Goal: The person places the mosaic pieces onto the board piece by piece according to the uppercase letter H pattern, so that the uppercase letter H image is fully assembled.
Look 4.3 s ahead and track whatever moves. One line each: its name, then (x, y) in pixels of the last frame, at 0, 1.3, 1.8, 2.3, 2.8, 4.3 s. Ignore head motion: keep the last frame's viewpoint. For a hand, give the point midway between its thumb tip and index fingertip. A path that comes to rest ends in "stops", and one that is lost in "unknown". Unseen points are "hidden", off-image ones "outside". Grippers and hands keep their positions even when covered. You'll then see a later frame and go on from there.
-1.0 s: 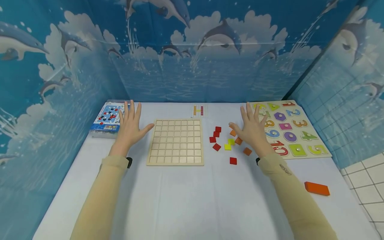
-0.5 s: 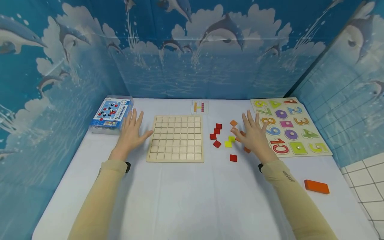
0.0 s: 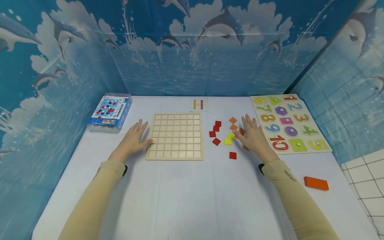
orange square mosaic tile: hidden (241, 132) (241, 132) (241, 122) (187, 120) (168, 123)
left hand: (155, 131) (158, 138) stops
right hand: (244, 125) (246, 130) (246, 133) (241, 126) (194, 119) (178, 118)

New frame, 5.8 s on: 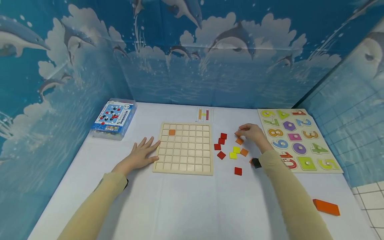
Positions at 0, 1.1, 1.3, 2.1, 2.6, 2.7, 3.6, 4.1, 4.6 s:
orange square mosaic tile: (238, 134) (238, 134) (238, 133) (207, 127) (183, 133) (180, 134) (171, 138) stops
right hand: (244, 131) (244, 134) (244, 134) (213, 128) (189, 133) (186, 133) (179, 138) (184, 137) (227, 133)

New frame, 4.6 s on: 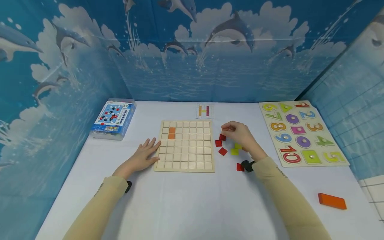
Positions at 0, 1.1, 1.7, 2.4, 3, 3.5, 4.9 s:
orange square mosaic tile: hidden (241, 138) (241, 136) (223, 131) (179, 139) (170, 142) (170, 143)
right hand: (227, 130) (245, 134) (247, 138) (229, 131) (186, 138) (177, 140) (192, 139)

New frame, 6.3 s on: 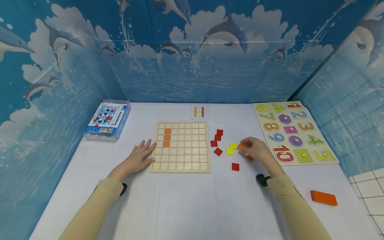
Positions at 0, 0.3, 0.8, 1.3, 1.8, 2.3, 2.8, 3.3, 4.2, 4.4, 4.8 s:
orange square mosaic tile: (241, 147) (241, 148) (244, 146) (237, 144) (200, 146) (170, 146) (164, 149) stops
right hand: (245, 147) (245, 148) (248, 149) (242, 145) (207, 147) (178, 147) (172, 148) (172, 149) (196, 150) (212, 151) (241, 149)

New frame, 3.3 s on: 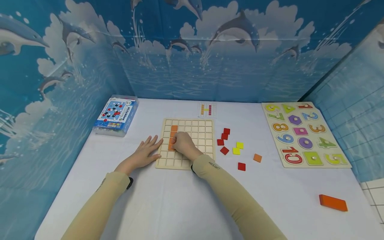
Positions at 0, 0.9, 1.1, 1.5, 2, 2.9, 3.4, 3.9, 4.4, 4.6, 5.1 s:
orange square mosaic tile: (257, 157) (257, 157) (257, 157) (257, 157) (257, 157) (257, 158) (244, 155) (201, 156) (177, 154) (172, 154) (170, 155)
right hand: (178, 147) (203, 148) (218, 150) (248, 149) (259, 151) (263, 160) (249, 155) (207, 154) (182, 153) (177, 153) (175, 154)

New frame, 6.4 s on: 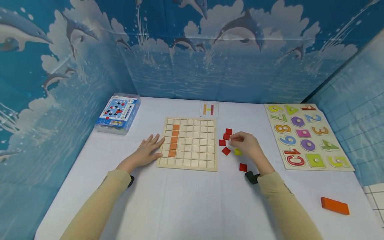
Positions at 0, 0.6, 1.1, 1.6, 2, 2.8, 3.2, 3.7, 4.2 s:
yellow square mosaic tile: (242, 146) (242, 146) (242, 145) (242, 145) (242, 146) (242, 144) (213, 136) (186, 139) (181, 141)
right hand: (236, 140) (248, 139) (246, 143) (248, 147) (247, 148) (247, 143) (219, 135) (192, 138) (188, 140)

